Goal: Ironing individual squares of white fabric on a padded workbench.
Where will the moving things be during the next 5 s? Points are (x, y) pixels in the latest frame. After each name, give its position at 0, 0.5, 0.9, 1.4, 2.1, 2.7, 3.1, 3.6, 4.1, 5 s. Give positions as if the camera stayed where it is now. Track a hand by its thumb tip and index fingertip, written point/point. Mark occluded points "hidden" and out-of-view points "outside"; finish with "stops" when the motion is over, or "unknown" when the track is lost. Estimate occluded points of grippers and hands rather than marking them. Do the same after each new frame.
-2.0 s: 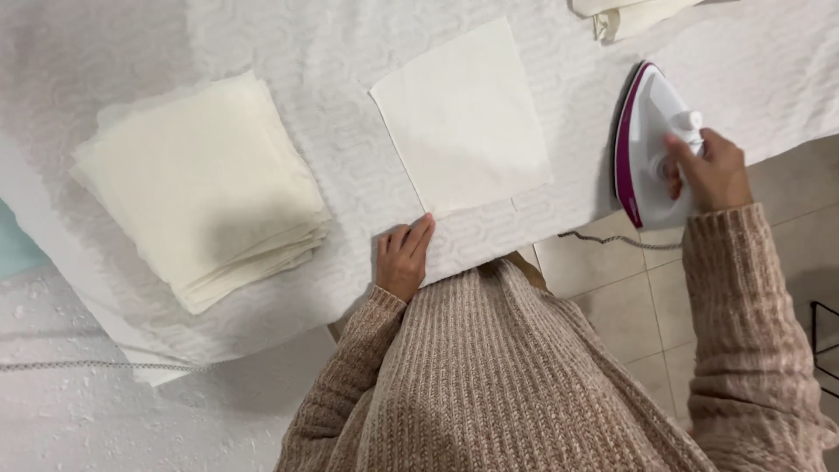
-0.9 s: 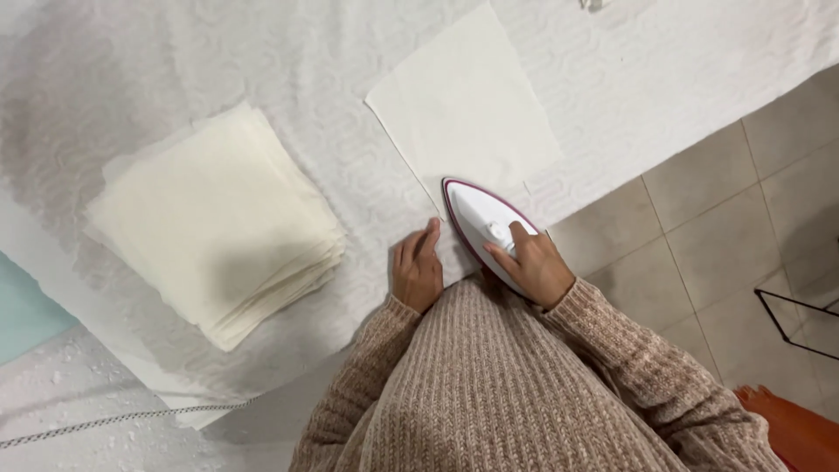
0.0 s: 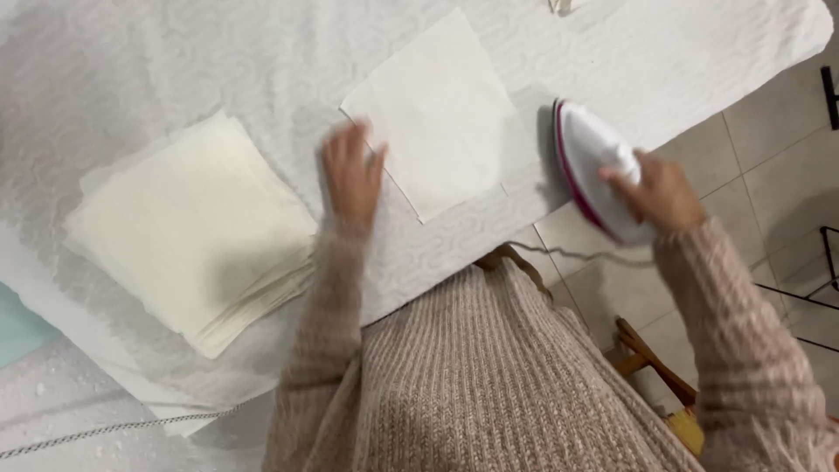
white and magenta iron: (600, 170) (634, 125) (634, 125) (634, 125) (614, 155) (535, 223) (536, 217) (529, 206) (525, 203) (485, 181)
white fabric square: (433, 115) (438, 123) (498, 132) (414, 185) (419, 234) (418, 235) (426, 234) (423, 232) (418, 226) (416, 228)
left hand: (388, 147)/(368, 121) (394, 105)/(380, 94) (439, 113)/(439, 81) (408, 256)/(402, 253) (440, 181)/(442, 167) (440, 176)/(439, 174) (441, 176)/(441, 180) (415, 158)/(418, 157) (382, 139)/(383, 141) (379, 130)/(383, 131)
right hand: (605, 172)/(616, 168) (562, 174)/(581, 151) (495, 217)/(473, 217) (484, 180)/(485, 169) (586, 175)/(607, 152) (520, 246)/(533, 227) (518, 241)/(534, 227) (510, 230)/(526, 218) (505, 228)/(524, 216) (464, 205)/(479, 187)

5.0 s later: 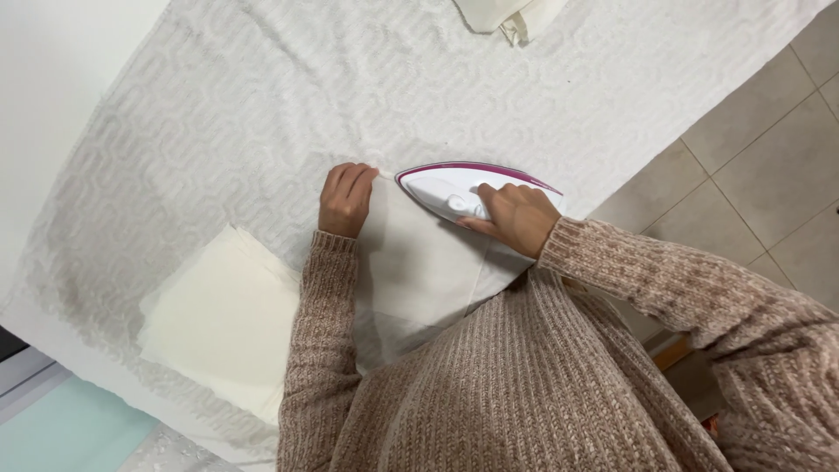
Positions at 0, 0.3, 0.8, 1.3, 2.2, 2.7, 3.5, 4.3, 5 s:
white and magenta iron: (477, 197) (463, 191) (459, 183) (440, 177) (509, 211) (499, 211) (561, 181) (609, 145) (609, 145)
white fabric square: (419, 257) (418, 247) (418, 247) (418, 247) (418, 247) (418, 247) (425, 245) (427, 239) (379, 193)
left hand: (371, 169)/(375, 168) (370, 168)/(373, 164) (356, 171)/(370, 158) (338, 175)/(339, 147) (370, 173)/(368, 150) (365, 178)/(354, 151) (436, 188)/(433, 160) (396, 203)/(397, 196) (303, 186)/(310, 180)
right hand: (466, 221)/(481, 197) (450, 213)/(469, 193) (443, 205)/(466, 186) (423, 193)/(448, 176) (493, 226)/(515, 208) (483, 231)/(502, 210) (552, 195)/(577, 173) (489, 208)/(486, 195) (385, 122)/(383, 106)

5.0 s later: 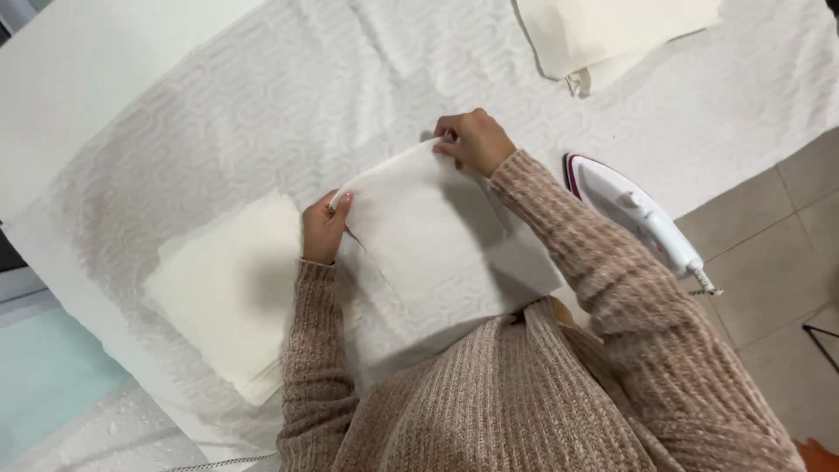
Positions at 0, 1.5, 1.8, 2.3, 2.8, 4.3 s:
white and magenta iron: (632, 214) (632, 214) (632, 214) (632, 214) (632, 219) (575, 243)
left hand: (347, 196)/(352, 192) (462, 274)/(459, 274) (497, 250)/(496, 244) (496, 246)/(490, 248) (496, 244)/(490, 245) (475, 267)/(471, 266)
right hand: (437, 157)/(439, 143) (507, 247)/(507, 241) (509, 244)/(510, 236) (509, 243)/(512, 236) (630, 209)/(670, 179) (567, 269)/(585, 245)

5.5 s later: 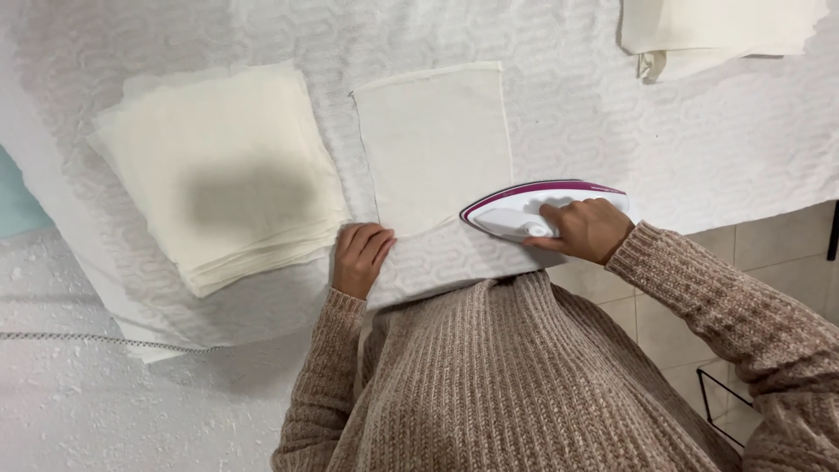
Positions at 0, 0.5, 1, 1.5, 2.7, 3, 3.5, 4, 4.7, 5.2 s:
white and magenta iron: (543, 214) (545, 212) (520, 213) (475, 217) (556, 230) (585, 223) (630, 176) (630, 176) (630, 176) (637, 183)
white fabric square: (433, 147) (435, 144) (433, 140) (438, 134) (439, 136) (439, 136) (439, 122) (514, 50) outside outside
left hand: (394, 236)/(389, 232) (388, 227)/(378, 227) (386, 229)/(376, 229) (387, 226)/(375, 217) (419, 251)/(404, 223) (419, 238)/(411, 209) (468, 59)/(462, 23) outside outside (351, 200)/(350, 198)
right hand: (526, 239)/(549, 221) (530, 237)/(549, 217) (502, 240)/(523, 220) (456, 244)/(477, 230) (539, 237)/(560, 226) (583, 228)/(607, 228) (591, 157)/(609, 140) (559, 89)/(570, 89) (744, 12)/outside (656, 202)/(675, 175)

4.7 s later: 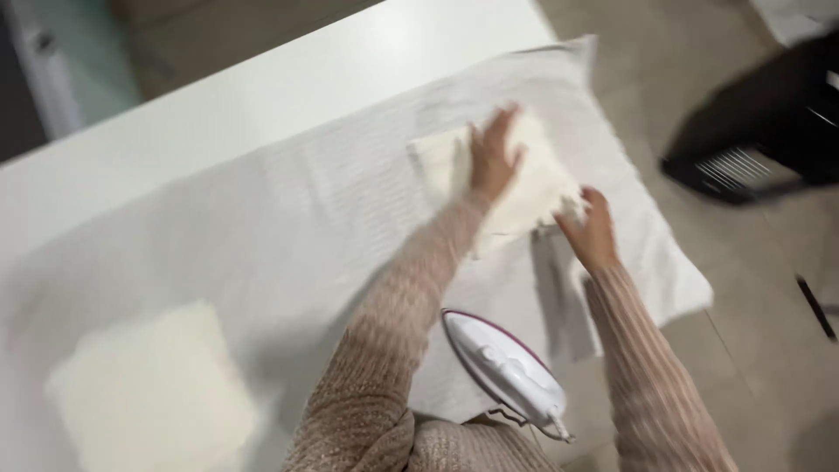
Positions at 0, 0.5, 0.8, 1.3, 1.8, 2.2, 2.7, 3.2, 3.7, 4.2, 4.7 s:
white and magenta iron: (505, 367) (546, 347) (538, 358) (533, 398) (533, 398) (533, 398) (533, 398) (521, 385) (411, 399) (336, 401) (329, 394)
white fabric square: (498, 177) (501, 222) stops
white fabric square: (151, 391) (151, 391) (151, 391) (197, 444) (291, 434) (353, 384) (407, 375) (419, 353) stops
left hand: (520, 152)/(518, 109) (315, 441)/(315, 440) (278, 458)/(268, 449) (261, 456)/(260, 449) (237, 416)/(236, 410) (322, 431)/(317, 433) (386, 458)/(387, 458) (345, 347)/(323, 338) (327, 349)/(313, 342) (291, 347)/(285, 335) (251, 378)/(248, 359)
right hand: (557, 216)/(584, 187) (569, 362)/(576, 331) (554, 348)/(555, 317) (272, 443)/(266, 443) (370, 349)/(370, 343) (473, 354)/(460, 356) (504, 387)/(491, 387) (548, 369)/(560, 366) (433, 374)/(452, 381) (349, 388)/(374, 370) (345, 376)/(367, 379)

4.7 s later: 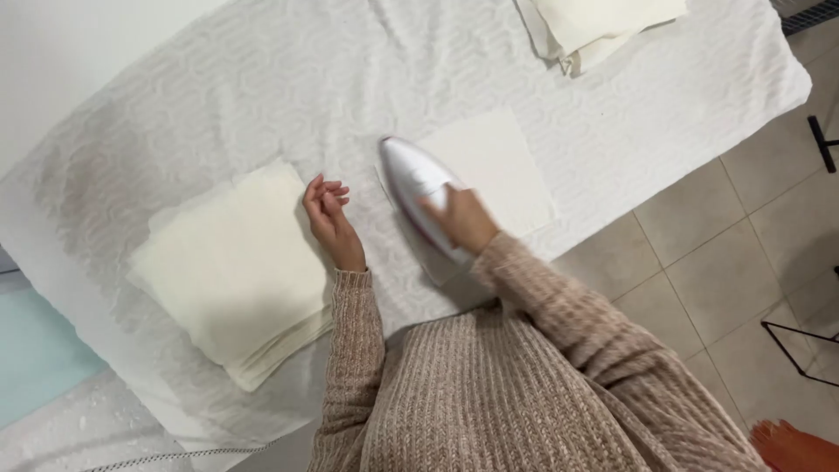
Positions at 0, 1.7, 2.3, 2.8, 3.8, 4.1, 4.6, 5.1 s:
white and magenta iron: (427, 197) (436, 180) (489, 188) (587, 200) (635, 183) stops
white fabric square: (482, 177) (482, 177) (482, 177) (482, 177) (446, 236) (446, 193) (454, 163) (446, 172)
right hand: (422, 200)/(440, 209) (421, 178)/(444, 183) (472, 207)/(492, 205) (585, 197)/(592, 212) (512, 236)/(500, 230) (510, 219)/(507, 214) (534, 219)/(538, 198) (538, 218)/(533, 212)

